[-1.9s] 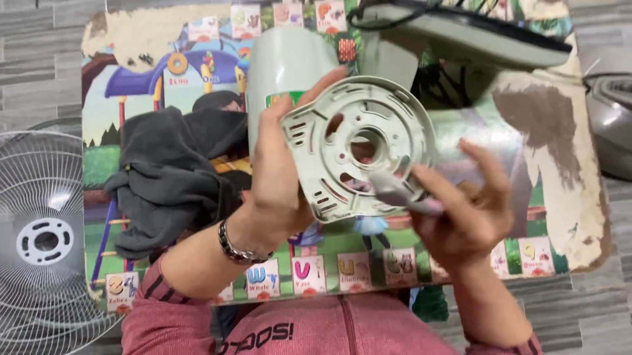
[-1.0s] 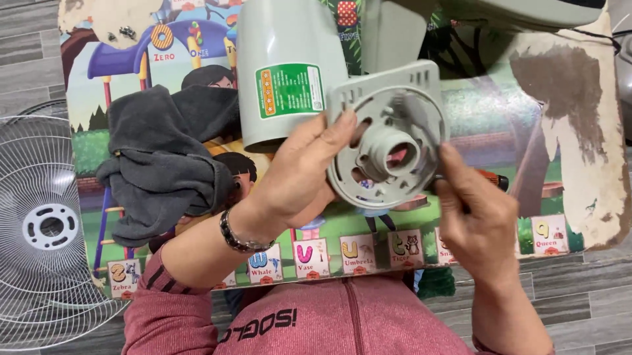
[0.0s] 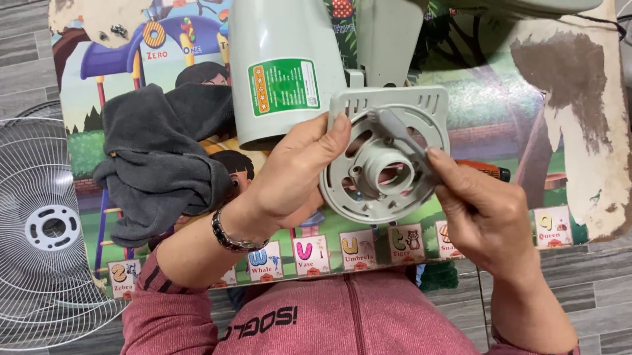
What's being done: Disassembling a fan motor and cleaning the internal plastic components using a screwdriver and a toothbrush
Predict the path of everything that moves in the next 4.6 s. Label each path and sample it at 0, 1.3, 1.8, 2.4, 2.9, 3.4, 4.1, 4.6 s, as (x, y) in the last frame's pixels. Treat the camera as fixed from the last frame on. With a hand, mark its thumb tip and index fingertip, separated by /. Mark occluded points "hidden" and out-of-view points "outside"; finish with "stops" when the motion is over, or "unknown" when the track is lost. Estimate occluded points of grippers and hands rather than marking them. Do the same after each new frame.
pale green plastic motor cover plate: (385, 158) (404, 148) (396, 142) (385, 127) (366, 107) (353, 79) (349, 74) (377, 85)
gray and pink toothbrush: (415, 148) (429, 123) (441, 118) (506, 121) (441, 135) (411, 158) (377, 174) (377, 149)
left hand: (339, 124)/(376, 119) (365, 128)/(394, 136) (346, 119)/(384, 110) (316, 108)/(360, 90) (300, 90)/(339, 77) (274, 83)/(308, 53) (271, 87)/(307, 59) (302, 99)/(330, 104)
right hand: (451, 177)/(442, 147) (455, 165)/(451, 132) (459, 163)/(450, 137) (505, 164)/(514, 125) (462, 183)/(463, 142) (432, 193)/(429, 159) (413, 196)/(402, 170) (409, 184)/(394, 153)

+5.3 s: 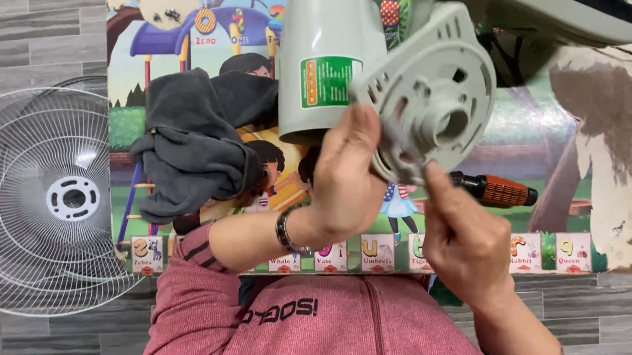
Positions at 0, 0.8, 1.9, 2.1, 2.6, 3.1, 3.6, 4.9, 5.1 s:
pale green plastic motor cover plate: (434, 101) (406, 84) (401, 86) (428, 106) (420, 102) (396, 85) (402, 88) (438, 135) (427, 124)
gray and pink toothbrush: (415, 158) (385, 161) (383, 165) (428, 129) (424, 141) (391, 159) (394, 160) (490, 127) (498, 124)
left hand: (362, 112)/(403, 109) (350, 127)/(371, 126) (355, 140)/(387, 125) (382, 157)/(403, 139) (369, 152)/(389, 134) (357, 138)/(374, 120) (362, 145)/(381, 121) (384, 178)/(406, 138) (372, 158)/(390, 132)
right hand: (436, 199)/(430, 165) (408, 217)/(411, 174) (409, 221)/(406, 181) (427, 204)/(436, 160) (423, 200)/(431, 158) (409, 202)/(413, 167) (414, 207)/(421, 167) (480, 186)/(510, 134) (473, 199)/(519, 150)

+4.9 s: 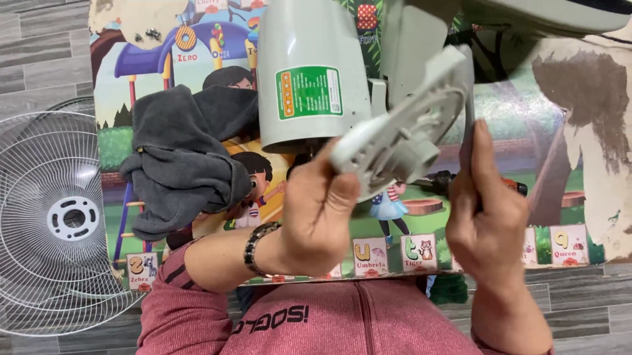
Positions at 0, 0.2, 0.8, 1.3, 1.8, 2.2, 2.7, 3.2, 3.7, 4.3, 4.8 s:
pale green plastic motor cover plate: (407, 130) (396, 120) (406, 123) (396, 78) (397, 110) (432, 118) (388, 134) (345, 95) (386, 121) (383, 83) (353, 119)
gray and pink toothbrush: (468, 118) (474, 114) (399, 152) (428, 162) (476, 124) (441, 168) (456, 151) (416, 164) (466, 72) (470, 13) (435, 26)
left hand: (356, 176)/(378, 135) (344, 158)/(362, 130) (359, 152)/(378, 143) (363, 151)/(391, 93) (369, 158)/(411, 125) (370, 176)/(404, 138) (306, 127)/(335, 105) (265, 83)/(300, 56) (327, 80)/(356, 70) (344, 120)/(349, 77) (285, 111)/(320, 103)
right hand: (464, 178)/(486, 124) (458, 192)/(494, 139) (429, 196)/(430, 145) (446, 209)/(448, 164) (481, 184)/(478, 142) (459, 207)/(464, 164) (466, 207)/(469, 168) (430, 214)/(430, 167) (437, 131)/(471, 44) (433, 69)/outside (413, 103)/outside

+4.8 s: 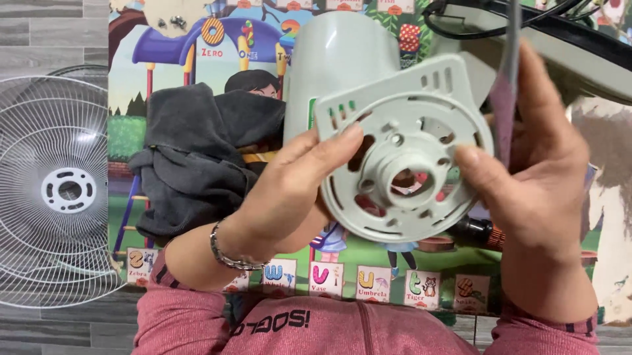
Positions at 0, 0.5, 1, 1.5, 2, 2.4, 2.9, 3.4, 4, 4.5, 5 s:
pale green plastic motor cover plate: (405, 160) (363, 160) (357, 149) (374, 167) (370, 161) (373, 167) (368, 141) (341, 104) (333, 102) (273, 82) (345, 139)
gray and pink toothbrush: (507, 89) (435, 152) (443, 135) (409, 155) (476, 128) (464, 128) (391, 158) (370, 158) (351, 146) (405, 164) (371, 168)
left hand: (343, 141)/(375, 136) (294, 119)/(342, 114) (292, 111)/(339, 112) (312, 120)/(351, 136) (295, 104)/(353, 118) (303, 108)/(365, 117) (300, 107)/(349, 123) (234, 97)/(308, 46) (222, 91)/(295, 36) (178, 75)/(244, 38) (252, 96)/(324, 70)
right hand: (465, 155)/(522, 47) (484, 205)/(466, 159) (484, 187)/(470, 146) (465, 195)/(441, 155) (519, 177)/(507, 135) (505, 181)/(485, 143) (456, 209)/(414, 165) (428, 207)/(396, 162) (402, 199)/(373, 161) (458, 194)/(428, 166) (445, 204)/(409, 172)

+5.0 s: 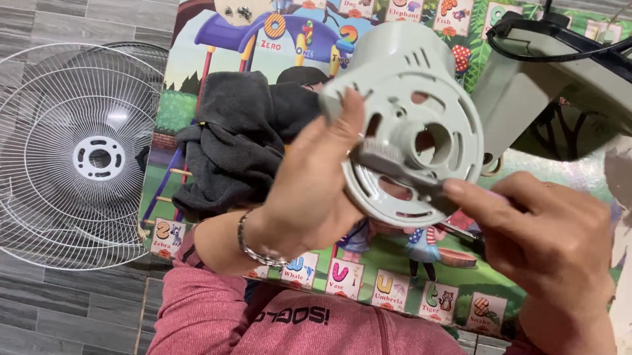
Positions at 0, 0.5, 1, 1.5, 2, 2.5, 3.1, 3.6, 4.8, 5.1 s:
pale green plastic motor cover plate: (415, 143) (423, 155) (410, 152) (443, 183) (449, 203) (428, 148) (397, 105) (404, 110) (534, 102) (462, 129)
gray and pink toothbrush: (417, 177) (444, 195) (603, 157) (474, 187) (469, 214) (508, 161) (463, 149) (474, 149) outside (618, 124)
left hand: (337, 90)/(402, 75) (357, 107)/(403, 110) (359, 131)/(400, 119) (401, 175)/(428, 182) (440, 190)/(453, 219) (382, 136)/(420, 132) (345, 154)/(365, 145) (342, 121)/(360, 78) (478, 196)/(499, 200) (345, 157)/(425, 70)
right hand: (487, 223)/(458, 186) (527, 235)/(484, 197) (621, 185)/(606, 175) (555, 226)/(514, 181) (536, 221)/(498, 202) (570, 203)/(536, 161) (455, 214)/(457, 155) (468, 226)/(473, 169) (599, 155)/(628, 100) (524, 168)/(533, 113)

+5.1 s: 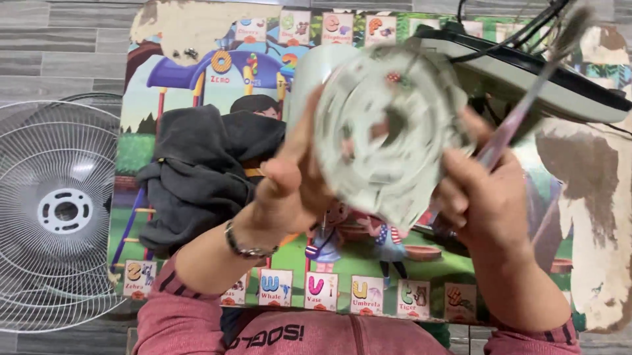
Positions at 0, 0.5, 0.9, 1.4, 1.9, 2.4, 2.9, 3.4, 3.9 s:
pale green plastic motor cover plate: (390, 130) (347, 147) (351, 155) (358, 163) (358, 174) (358, 172) (359, 175) (359, 175) (352, 171)
gray and pink toothbrush: (518, 110) (478, 114) (350, 200) (371, 172) (395, 132) (384, 150) (367, 164) (395, 139) (408, 123)
left hand: (275, 169)/(351, 83) (277, 113)/(348, 73) (300, 130)/(356, 89) (313, 140)/(349, 129) (315, 122)/(369, 120) (311, 111)/(376, 86) (318, 111)/(388, 83) (308, 104)/(385, 75) (312, 111)/(379, 97)
right hand: (452, 158)/(456, 108) (462, 154)/(470, 94) (399, 216)/(374, 192) (421, 204)/(393, 175) (426, 183)/(402, 159) (422, 191)/(397, 166) (420, 190)/(392, 166) (429, 180)/(408, 152) (442, 166)/(425, 142)

